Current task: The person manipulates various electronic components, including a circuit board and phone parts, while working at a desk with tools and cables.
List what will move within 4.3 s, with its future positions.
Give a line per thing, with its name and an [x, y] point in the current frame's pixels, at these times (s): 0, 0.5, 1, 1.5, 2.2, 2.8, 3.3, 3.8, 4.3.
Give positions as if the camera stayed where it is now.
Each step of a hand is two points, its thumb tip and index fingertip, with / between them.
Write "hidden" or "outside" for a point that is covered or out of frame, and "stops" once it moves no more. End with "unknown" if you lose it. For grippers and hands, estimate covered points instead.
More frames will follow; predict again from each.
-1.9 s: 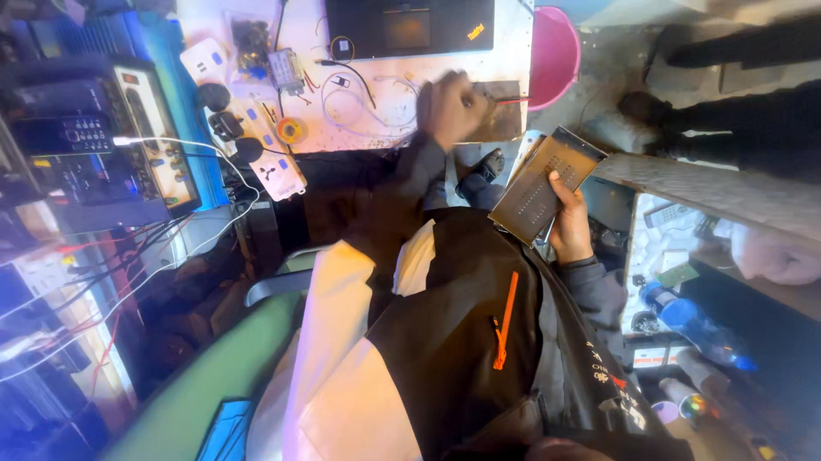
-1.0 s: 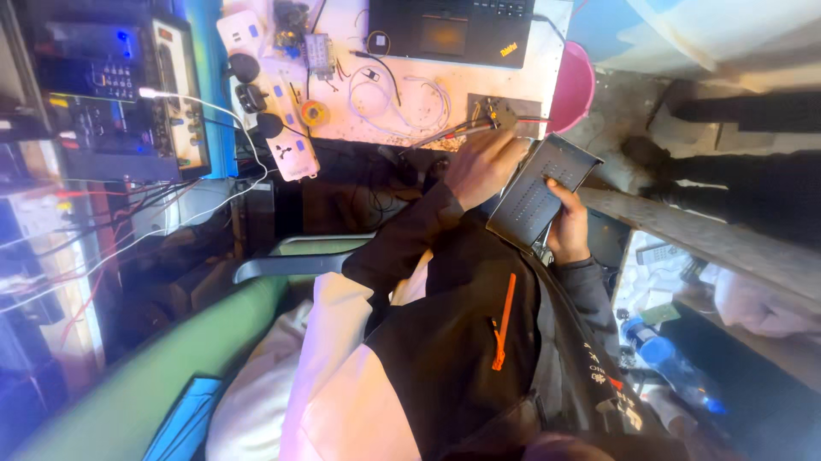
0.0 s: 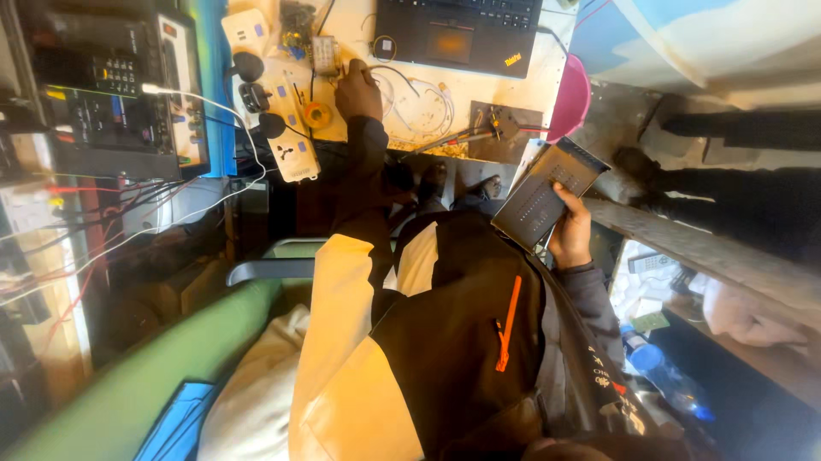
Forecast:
phone and screen panel stack: [549, 195] [548, 192] [542, 196] [544, 198] [546, 198] [549, 199] [558, 205] [560, 207] [557, 186]
left hand: [368, 71]/[364, 66] [373, 108]/[368, 99] [434, 153]/[428, 141] [438, 130]/[443, 125] [445, 119]/[452, 116] [427, 105]/[430, 101] [437, 100]/[435, 99] [587, 165]/[592, 162] [470, 109]/[470, 105]
right hand: [561, 187]/[553, 176] [559, 184]/[551, 173] [554, 190]/[547, 179] [558, 192]/[550, 181] [556, 192]/[548, 182] [562, 194]/[554, 184] [575, 199]/[565, 189] [576, 198]/[571, 186] [571, 181]/[562, 171]

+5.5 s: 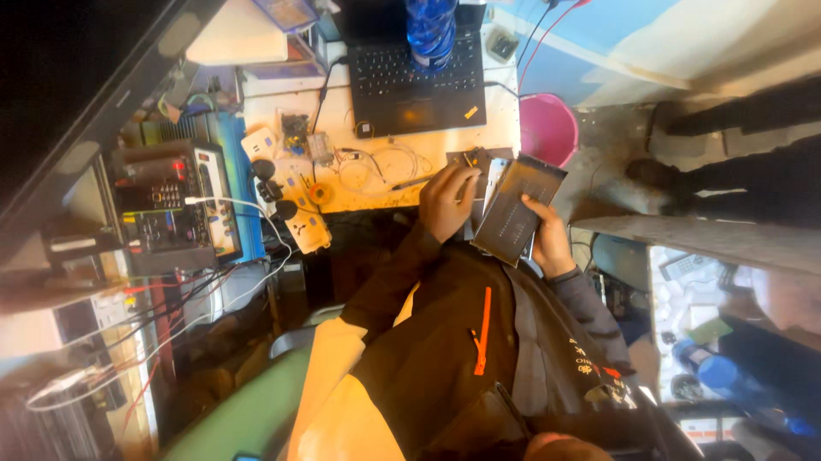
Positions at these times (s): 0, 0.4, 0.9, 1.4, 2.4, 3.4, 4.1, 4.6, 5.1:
phone and screen panel stack: [517, 209] [519, 206] [539, 200] [534, 206] [511, 194] [276, 129] [266, 112] hidden hidden
left hand: [471, 178]/[472, 173] [438, 176]/[440, 168] [437, 201]/[435, 198] [449, 187]/[444, 186] [470, 218]/[478, 211] [273, 165]/[273, 155] [248, 125]/[243, 112] unknown
right hand: [528, 199]/[517, 195] [527, 197]/[517, 188] [550, 195]/[542, 184] [546, 200]/[537, 189] [521, 185]/[507, 180] [502, 190]/[487, 174] [500, 204]/[488, 187] stops

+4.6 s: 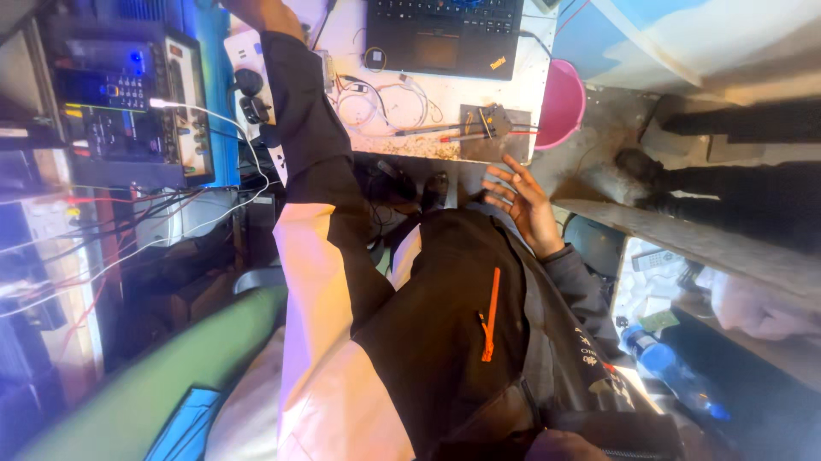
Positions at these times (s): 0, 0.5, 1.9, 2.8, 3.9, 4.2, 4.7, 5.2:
small clear plastic box: [319, 67] [319, 67] outside outside stops
plastic bag of components: [292, 41] [292, 41] hidden [292, 36] [510, 91] [593, 117] [584, 170] outside
right hand: [518, 176]/[506, 155] [515, 169]/[501, 152] [538, 149]/[521, 138] [530, 139]/[511, 131] [530, 131]/[529, 112] [602, 142]/[601, 136] [570, 183]/[576, 178] [600, 173]/[628, 143]

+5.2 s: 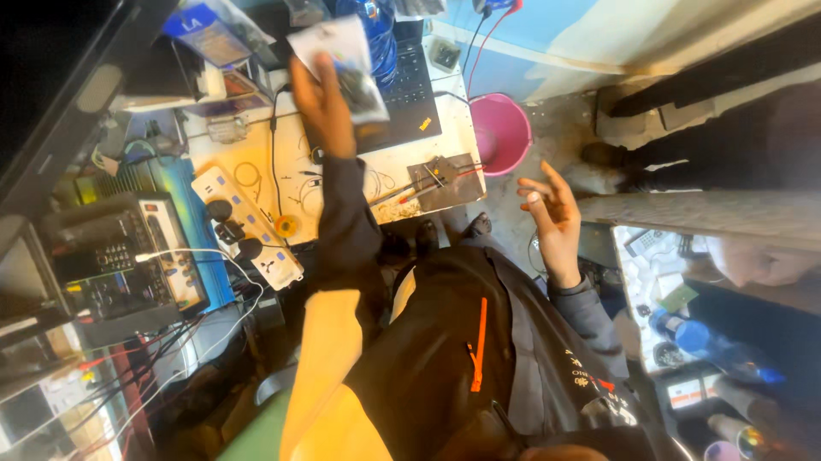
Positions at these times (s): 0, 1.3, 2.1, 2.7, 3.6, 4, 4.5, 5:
small dark circuit board: [440, 172] [445, 171] [440, 181] [424, 178] [400, 168] [389, 164] stops
left hand: [326, 58]/[329, 62] [453, 184]/[428, 149] [450, 180]/[443, 157] [428, 182]/[433, 172] [423, 225]/[417, 205] [399, 169]/[378, 157] [331, 196]/[327, 196] [324, 182]/[308, 190]
right hand: [531, 197]/[544, 164] [489, 220]/[488, 198] [502, 216]/[501, 189] [464, 205]/[465, 182] [479, 193]/[465, 192] [474, 194]/[458, 197] [472, 199]/[461, 202] [456, 208]/[449, 206]

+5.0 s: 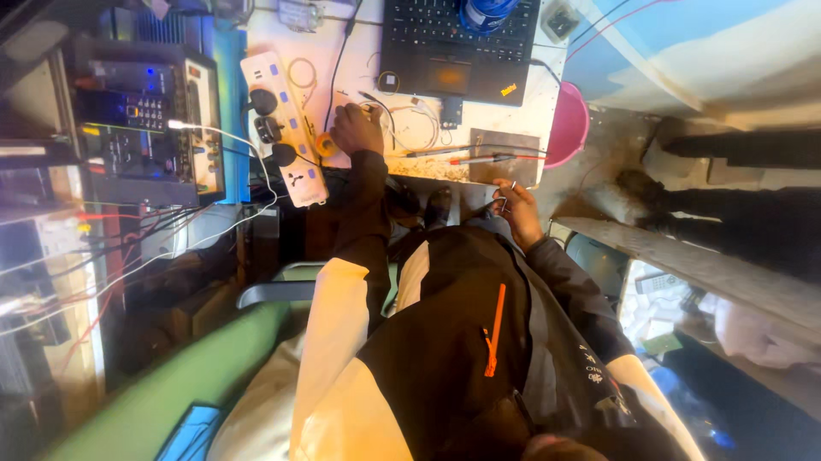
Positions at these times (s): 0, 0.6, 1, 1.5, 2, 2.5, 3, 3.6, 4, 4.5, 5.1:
small gold screwdriver: hidden hidden hidden hidden [527, 132] [506, 98] [492, 71] stops
yellow solder wire spool: [326, 145] [326, 145] [326, 145] [326, 145] [326, 145] [326, 145] [326, 145] [344, 133] [357, 124] [407, 18] [399, 31]
left hand: [377, 109]/[358, 113] [371, 108]/[358, 106] [361, 104]/[346, 96] [372, 109]/[352, 91] [374, 116]/[369, 111] [487, 78]/[484, 80] [491, 98]/[481, 82] [356, 142]/[342, 125] [366, 133]/[346, 110] [416, 42]/[397, 7] [323, 140]/[319, 142]
right hand: [504, 187]/[496, 182] [513, 188]/[504, 183] [511, 190]/[504, 184] [514, 186]/[506, 180] [527, 126]/[517, 115] [516, 78]/[504, 74] [501, 73]/[493, 61] [504, 146]/[499, 123] [535, 175]/[533, 153] [518, 182]/[511, 164] [539, 177]/[528, 161]

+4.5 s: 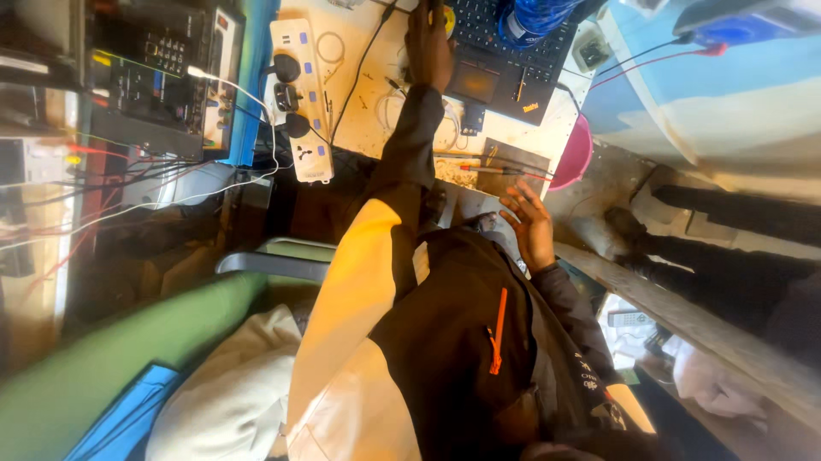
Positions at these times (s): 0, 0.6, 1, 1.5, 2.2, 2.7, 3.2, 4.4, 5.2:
left hand: [449, 45]/[438, 6] [336, 122]/[331, 124] [342, 112]/[341, 113] [338, 75]/[338, 76] [359, 68]/[350, 71] [436, 160]/[437, 158] [374, 107]/[368, 110] [404, 97]/[402, 94] [337, 108]/[325, 100]
right hand: [523, 201]/[518, 182] [544, 200]/[536, 182] [538, 203]/[529, 185] [540, 208]/[528, 187] [486, 197]/[471, 182] [488, 173]/[474, 174] [507, 156]/[489, 144] [512, 167]/[493, 155] [500, 155]/[482, 144]

